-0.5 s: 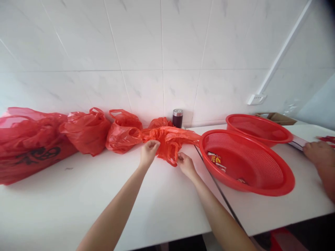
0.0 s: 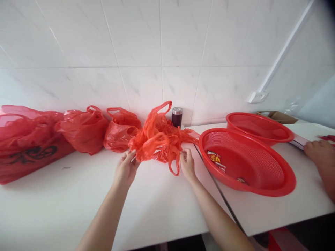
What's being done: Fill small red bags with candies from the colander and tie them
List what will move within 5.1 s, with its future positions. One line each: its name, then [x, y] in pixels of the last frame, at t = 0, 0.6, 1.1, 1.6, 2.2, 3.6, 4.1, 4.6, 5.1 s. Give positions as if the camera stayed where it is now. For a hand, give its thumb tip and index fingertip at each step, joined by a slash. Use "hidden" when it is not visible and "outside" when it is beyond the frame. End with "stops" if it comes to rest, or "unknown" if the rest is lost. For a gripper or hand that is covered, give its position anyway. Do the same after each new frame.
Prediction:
small red plastic bag: [149, 139] [140, 203] [154, 183] [140, 190] [163, 208] [165, 209] [172, 210] [173, 210] [156, 208]
small red plastic bag: [170, 148] [160, 148] stops
handful of wrapped candies: [216, 160] [216, 160] [216, 160] [216, 160] [216, 160] [162, 208] [171, 204] [171, 204] [164, 196]
single wrapped candy: [241, 180] [241, 180] [241, 180] [241, 180] [241, 180] [241, 180] [225, 175] [212, 170] hidden
red plastic colander: [246, 162] [246, 162] [246, 162] [246, 162] [243, 172] [227, 174] stops
left hand: [135, 150]/[130, 158] [121, 203]/[112, 210] [115, 194]/[107, 196] [110, 190]/[116, 184] [128, 227]/[134, 195] [157, 218]/[148, 180] [141, 206]/[145, 198] [149, 183]/[149, 184] [119, 181]/[123, 167]
right hand: [181, 152]/[180, 152] [186, 143]/[181, 143] [179, 175]/[171, 170] [176, 205]/[166, 207] [220, 176]/[212, 165] [162, 220]/[155, 215] [196, 175]/[187, 175] [215, 176]/[214, 171] [204, 220]/[199, 217]

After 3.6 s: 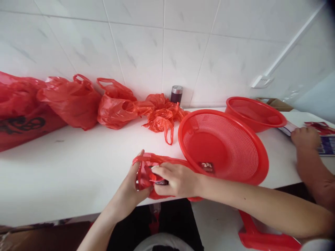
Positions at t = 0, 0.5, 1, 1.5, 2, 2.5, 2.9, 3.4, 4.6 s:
small red plastic bag: [160, 178] [166, 179] [166, 179] [150, 177] [100, 168] [123, 180] [114, 172] [127, 169] [133, 169]
handful of wrapped candies: [157, 176] [165, 174] [165, 174] [159, 168] hidden hidden hidden hidden hidden
single wrapped candy: [207, 167] [206, 156] [204, 149] hidden hidden hidden hidden hidden hidden
left hand: [152, 184]/[144, 153] [137, 175]/[141, 169] [145, 156]/[144, 157] [113, 152]/[117, 140] [23, 143]/[22, 123] [144, 124]/[151, 119] [130, 120]/[132, 130] [125, 147]/[127, 151] [95, 171]/[106, 176]
right hand: [157, 186]/[150, 182] [191, 150]/[182, 150] [207, 153]/[207, 149] [194, 187]/[190, 184] [188, 115]/[177, 120] [117, 109]/[95, 107] [135, 123]/[133, 118] [130, 128]/[124, 119] [163, 130]/[168, 139]

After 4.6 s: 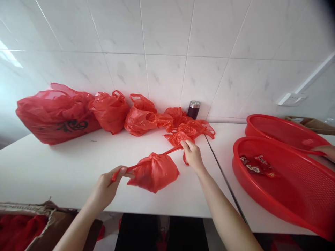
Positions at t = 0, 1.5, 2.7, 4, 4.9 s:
small red plastic bag: [155, 172] hidden [100, 151] stops
small red plastic bag: [181, 136] [181, 135] [151, 174] [179, 190] [173, 188]
right hand: [182, 140]/[186, 149] [194, 139]/[192, 136] [158, 182]/[158, 176] [192, 152]/[192, 150] [245, 185]/[244, 176]

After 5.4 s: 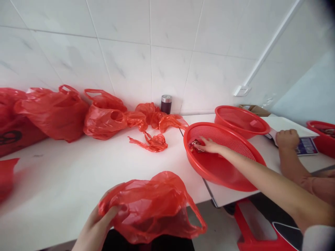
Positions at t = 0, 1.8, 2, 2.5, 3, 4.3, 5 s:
small red plastic bag: [152, 208] [161, 182] [160, 184] [133, 193] hidden hidden [108, 195]
handful of wrapped candies: [197, 146] [163, 180] [163, 180] [144, 189] hidden hidden hidden
left hand: [122, 200]/[124, 197] [130, 191]/[127, 194] [130, 187]/[130, 190] [93, 188]/[98, 175] [15, 170]/[30, 168] [104, 143]/[105, 155] [115, 158]/[124, 150]

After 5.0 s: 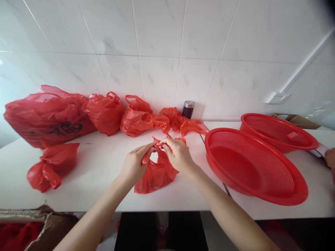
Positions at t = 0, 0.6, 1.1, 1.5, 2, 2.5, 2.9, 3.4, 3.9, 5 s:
small red plastic bag: [155, 172] [155, 167] [156, 167] [156, 168] [147, 175] [128, 172] [80, 165] stops
small red plastic bag: [176, 143] [176, 143] [176, 143] [176, 143] [176, 143] [180, 144] [166, 152] [152, 156] [159, 171] [160, 134]
left hand: [151, 150]/[156, 145] [143, 159]/[145, 161] [140, 160]/[142, 161] [138, 164]/[141, 163] [116, 171]/[116, 170] [119, 169]/[122, 162] [156, 165]/[155, 159] [131, 155]/[135, 154] [141, 175]/[140, 178] [130, 169]/[135, 160]
right hand: [165, 145]/[159, 146] [167, 154]/[165, 155] [172, 152]/[171, 153] [172, 155]/[171, 153] [172, 153]/[170, 148] [186, 152]/[184, 150] [175, 160]/[173, 159] [188, 158]/[191, 160] [179, 166]/[175, 151] [197, 156]/[193, 143]

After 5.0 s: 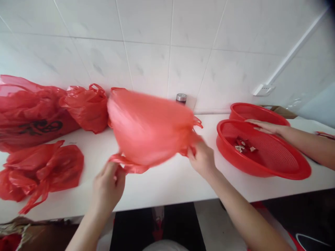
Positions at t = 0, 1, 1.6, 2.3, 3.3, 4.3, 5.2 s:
small red plastic bag: [151, 131] [177, 199] [186, 191] [186, 187] [174, 200] [172, 198] [167, 204]
handful of wrapped candies: [243, 146] [243, 146] [213, 147] [185, 179] [173, 182] [174, 181] [166, 192]
few dark red wrapped candies: hidden hidden hidden [217, 142] [213, 142] hidden [187, 181]
left hand: [119, 171]/[125, 161] [138, 179]/[135, 155] [148, 170]/[141, 151] [155, 161]/[146, 143] [130, 193]/[123, 176] [135, 192]/[133, 180] [131, 189]/[134, 196]
right hand: [190, 152]/[185, 139] [219, 146]/[221, 137] [208, 149]/[210, 149] [188, 163]/[184, 155] [209, 145]/[211, 142] unknown

